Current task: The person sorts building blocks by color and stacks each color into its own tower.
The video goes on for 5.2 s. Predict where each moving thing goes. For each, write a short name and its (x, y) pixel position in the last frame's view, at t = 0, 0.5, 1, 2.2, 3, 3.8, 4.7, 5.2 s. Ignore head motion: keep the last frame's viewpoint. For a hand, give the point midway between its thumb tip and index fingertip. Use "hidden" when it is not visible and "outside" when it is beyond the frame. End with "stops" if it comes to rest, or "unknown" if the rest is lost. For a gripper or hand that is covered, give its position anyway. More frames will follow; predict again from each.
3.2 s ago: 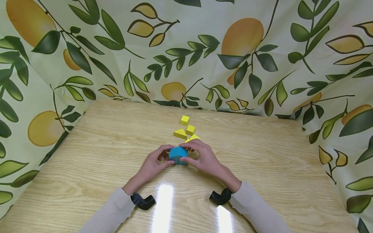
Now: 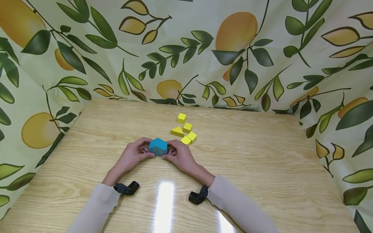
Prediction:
yellow cube: (186, 140) (186, 140) (186, 140) (186, 141) (186, 142) (192, 150) (192, 154) (191, 153)
left hand: (154, 149) (150, 150) (158, 169) (190, 150) (188, 148) (191, 151) (192, 155) (192, 155)
right hand: (164, 152) (168, 152) (188, 156) (193, 145) (192, 146) (195, 150) (198, 135) (193, 133)

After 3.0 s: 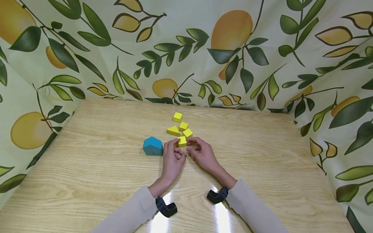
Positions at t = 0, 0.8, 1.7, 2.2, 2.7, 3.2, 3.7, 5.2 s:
yellow cube: (182, 142) (188, 149) (187, 153) stops
yellow cube: (188, 133) (188, 133) (188, 133) (188, 131) (192, 132) (198, 146) (199, 154) (197, 154)
left hand: (184, 147) (187, 150) (188, 154) stops
right hand: (188, 145) (191, 150) (194, 135) (189, 132) (194, 133) (200, 147) (200, 155) (199, 156)

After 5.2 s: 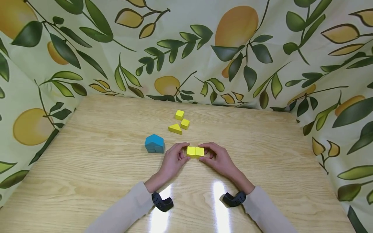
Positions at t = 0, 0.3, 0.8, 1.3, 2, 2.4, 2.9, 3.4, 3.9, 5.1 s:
yellow cube: (185, 124) (185, 124) (185, 124) (185, 124) (185, 124) (185, 124) (185, 125) (189, 127) (194, 129) (195, 143)
right hand: (201, 154) (200, 154) (208, 140) (201, 131) (194, 127) (189, 126) (187, 125) (192, 128) (196, 130) (198, 145)

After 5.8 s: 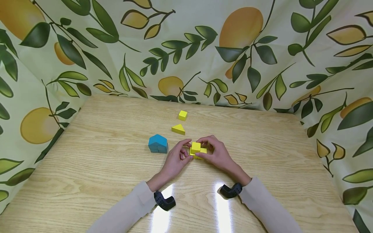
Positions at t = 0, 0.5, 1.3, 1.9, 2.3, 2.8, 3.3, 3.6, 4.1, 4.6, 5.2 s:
right hand: (199, 150) (199, 150) (199, 150) (198, 150) (198, 150) (203, 142) (203, 126) (199, 122) (191, 119) (184, 118) (184, 118)

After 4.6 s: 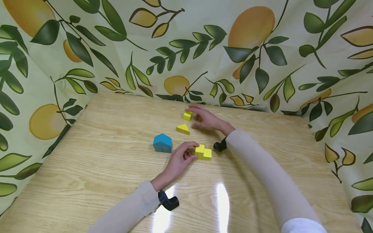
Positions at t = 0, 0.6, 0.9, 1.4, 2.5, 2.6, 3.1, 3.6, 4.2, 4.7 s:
yellow cube: (187, 115) (189, 116) (191, 118) (195, 121) (207, 129) (208, 131) (213, 139) (211, 150) stops
right hand: (190, 118) (189, 118) (191, 119) (196, 122) (208, 130) (210, 132) (216, 140) (213, 151) stops

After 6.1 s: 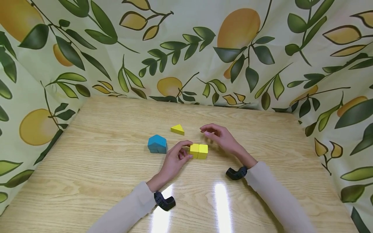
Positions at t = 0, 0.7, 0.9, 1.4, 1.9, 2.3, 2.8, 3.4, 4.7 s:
yellow triangular block: (178, 129) (178, 129) (178, 129) (178, 130) (183, 131) (194, 132) (202, 134) (202, 135) (206, 134)
right hand: (205, 132) (187, 130) (184, 130) (181, 128) (187, 130) (198, 131) (206, 132) (204, 132) (208, 134)

